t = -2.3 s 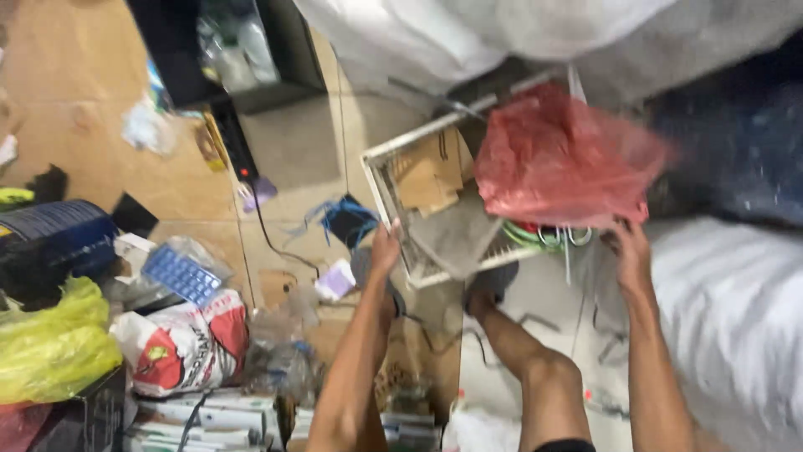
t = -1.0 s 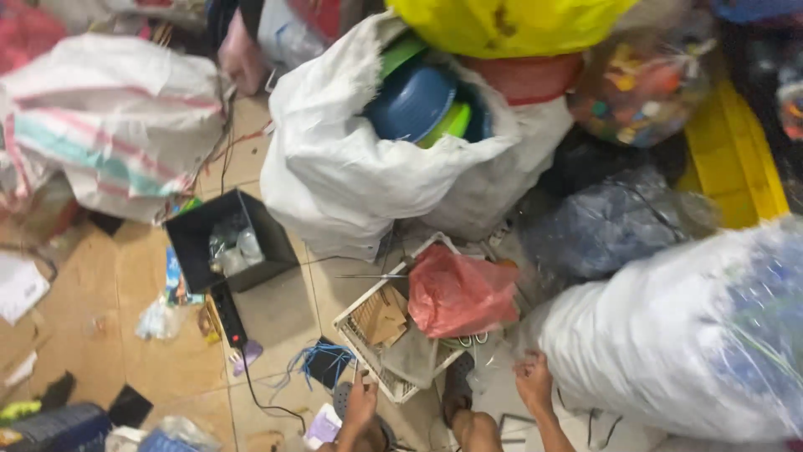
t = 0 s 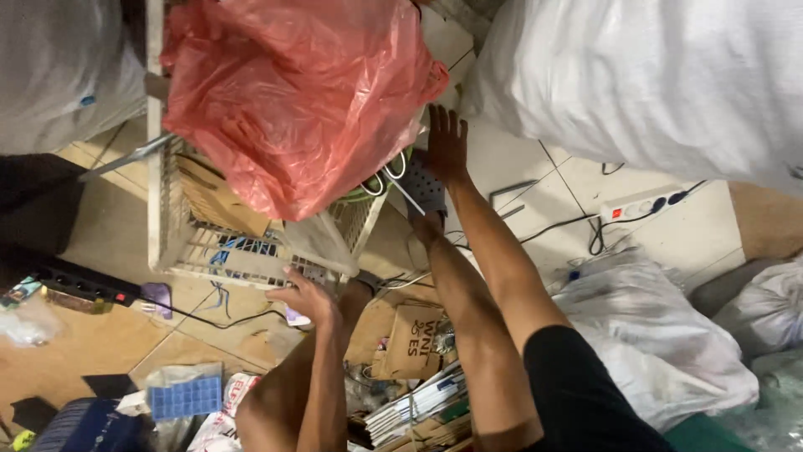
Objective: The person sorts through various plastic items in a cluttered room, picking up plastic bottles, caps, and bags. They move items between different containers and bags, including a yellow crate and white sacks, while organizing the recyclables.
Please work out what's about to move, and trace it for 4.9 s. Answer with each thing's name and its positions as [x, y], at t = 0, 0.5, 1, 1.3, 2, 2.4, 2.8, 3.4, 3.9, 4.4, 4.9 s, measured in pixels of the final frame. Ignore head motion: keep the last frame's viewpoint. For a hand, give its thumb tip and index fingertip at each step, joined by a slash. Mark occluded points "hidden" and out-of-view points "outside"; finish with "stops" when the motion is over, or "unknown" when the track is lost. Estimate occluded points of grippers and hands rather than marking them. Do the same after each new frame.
white plastic basket holding a red bag and scraps: [276, 144] [252, 112] [216, 128] [189, 115] [189, 115] [189, 115] [189, 115] [224, 129] [222, 143] [226, 120] [258, 115]
clear plastic cup: [449, 100] [494, 170] hidden hidden hidden hidden hidden hidden hidden hidden hidden
left hand: [287, 267]/[267, 286] [293, 283]/[281, 280] [307, 338]/[302, 300] [166, 446]/[177, 376] outside/[145, 418] outside [89, 351]/[126, 324] [189, 257]/[222, 237] [152, 195]/[192, 173] [61, 193]/[117, 165] [89, 177]/[139, 151]
right hand: [414, 148]/[435, 107] [472, 199]/[490, 178] unknown

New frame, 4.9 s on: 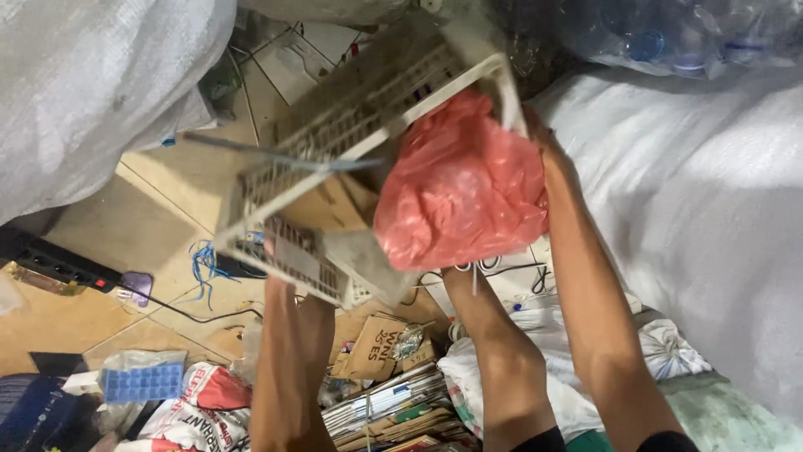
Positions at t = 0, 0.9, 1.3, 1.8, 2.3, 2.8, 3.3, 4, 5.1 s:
white plastic basket holding a red bag and scraps: [376, 169] [407, 134] [391, 128] [381, 105] stops
bent grey metal rod: [529, 225] [529, 225] [529, 225] [529, 225] [529, 225] [529, 225] [428, 236] [414, 313] hidden
left hand: [222, 195]/[262, 175] [253, 142]/[282, 125] [282, 168]/[265, 150] [303, 235]/[281, 203] outside/[474, 405] [395, 283]/[390, 277] [407, 265]/[404, 262] [360, 296]/[362, 286] [483, 343]/[484, 329]
right hand: [519, 82]/[503, 77] [618, 125]/[608, 97] [518, 120]/[567, 78] [443, 243]/[485, 204] [436, 345]/[440, 325] [427, 268]/[429, 264] [401, 237]/[408, 235] [373, 317]/[382, 304] [470, 294]/[476, 283]

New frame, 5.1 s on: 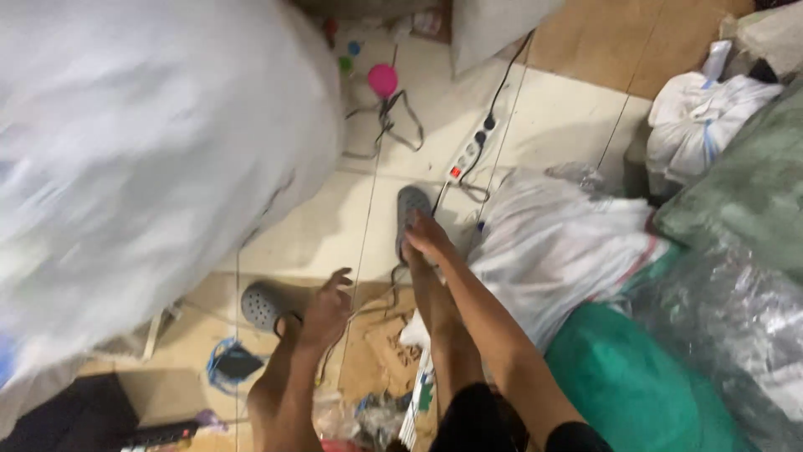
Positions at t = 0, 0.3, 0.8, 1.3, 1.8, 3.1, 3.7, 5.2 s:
small whitish plastic bottle: hidden [389, 89] [389, 89] [416, 154] [410, 155] [361, 355] outside outside
small clear plastic bottle: hidden [378, 79] [378, 79] [378, 79] [386, 122] [506, 258] hidden outside
left hand: [346, 285]/[348, 269] [417, 228]/[415, 215] [422, 169]/[413, 160] [433, 156]/[417, 151] [428, 156]/[412, 151] [390, 389]/[317, 348] unknown
right hand: [407, 224]/[415, 207] [419, 154]/[434, 138] [389, 130]/[409, 107] [436, 168]/[428, 151] [376, 136]/[384, 128] [507, 243]/[505, 242] unknown

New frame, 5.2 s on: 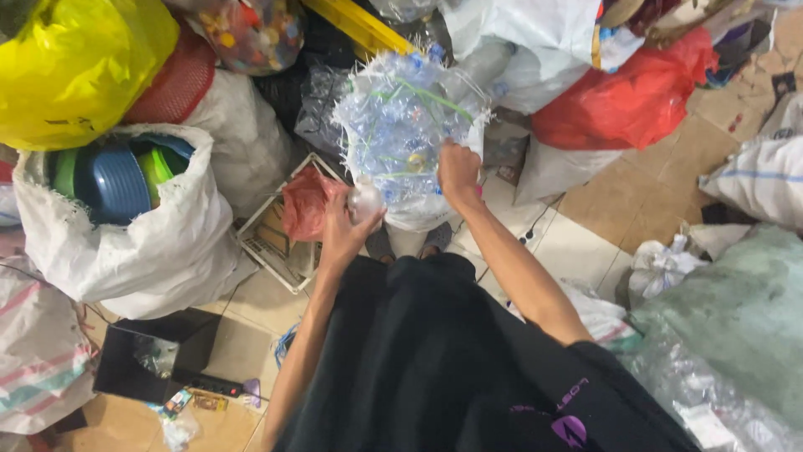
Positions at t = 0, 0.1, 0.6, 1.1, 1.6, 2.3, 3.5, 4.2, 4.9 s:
small whitish plastic bottle: [365, 202] [370, 190] [390, 151] [405, 133] [414, 145] [409, 132] [391, 117] [432, 133] hidden
dark looped cord: [479, 215] [479, 215] [479, 215] [479, 215] [479, 215] [479, 215] [479, 215] [479, 215] [524, 261]
left hand: [383, 213]/[355, 190] [390, 199]/[363, 184] [414, 158]/[376, 145] [427, 150]/[387, 128] [422, 176]/[393, 136] [420, 141]/[393, 121] [407, 117]/[383, 122] [432, 171]/[435, 152] [539, 267]/[544, 243]
right hand: [448, 158]/[449, 151] [447, 159]/[445, 157] [458, 197]/[467, 178] [484, 224]/[492, 209] [481, 234]/[489, 218] [483, 240]/[486, 225] [497, 259]/[502, 249] [572, 273]/[577, 259] [533, 253]/[531, 249]

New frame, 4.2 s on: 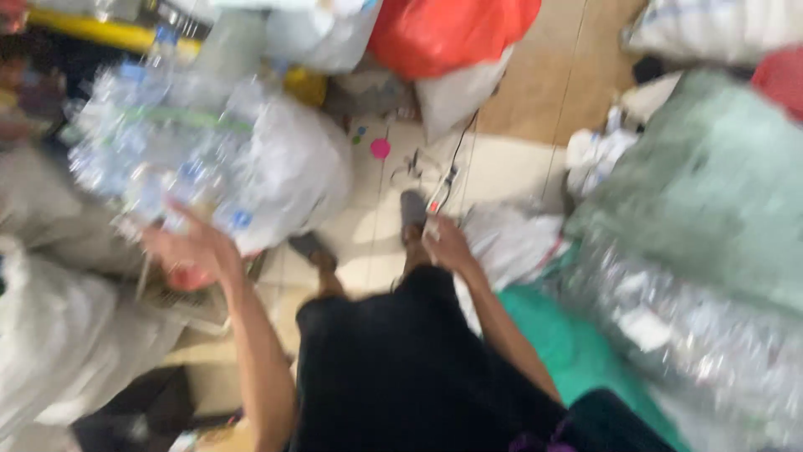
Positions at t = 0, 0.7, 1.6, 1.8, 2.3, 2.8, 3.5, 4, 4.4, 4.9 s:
dark looped cord: [415, 167] [448, 183] stops
green bottle cap: [355, 139] [355, 139] [405, 202] [409, 200] [421, 195] hidden hidden hidden hidden hidden
blue bottle cap: [361, 129] [361, 129] [361, 129] [361, 129] [361, 129] [411, 207] hidden hidden hidden hidden
left hand: [190, 219]/[165, 207] [435, 220]/[432, 193] [441, 226]/[437, 223] [440, 226]/[434, 224] [438, 222]/[433, 219] [437, 223]/[434, 219] [435, 220]/[428, 212] [432, 221]/[427, 215] stops
right hand: [426, 236]/[430, 217] [444, 197]/[443, 193] [410, 204]/[406, 198] [408, 209]/[402, 198] [418, 197]/[420, 191] [409, 210]/[409, 204] [402, 198]/[398, 187] [399, 192]/[397, 179] [400, 194]/[395, 180] [393, 192]/[390, 181]

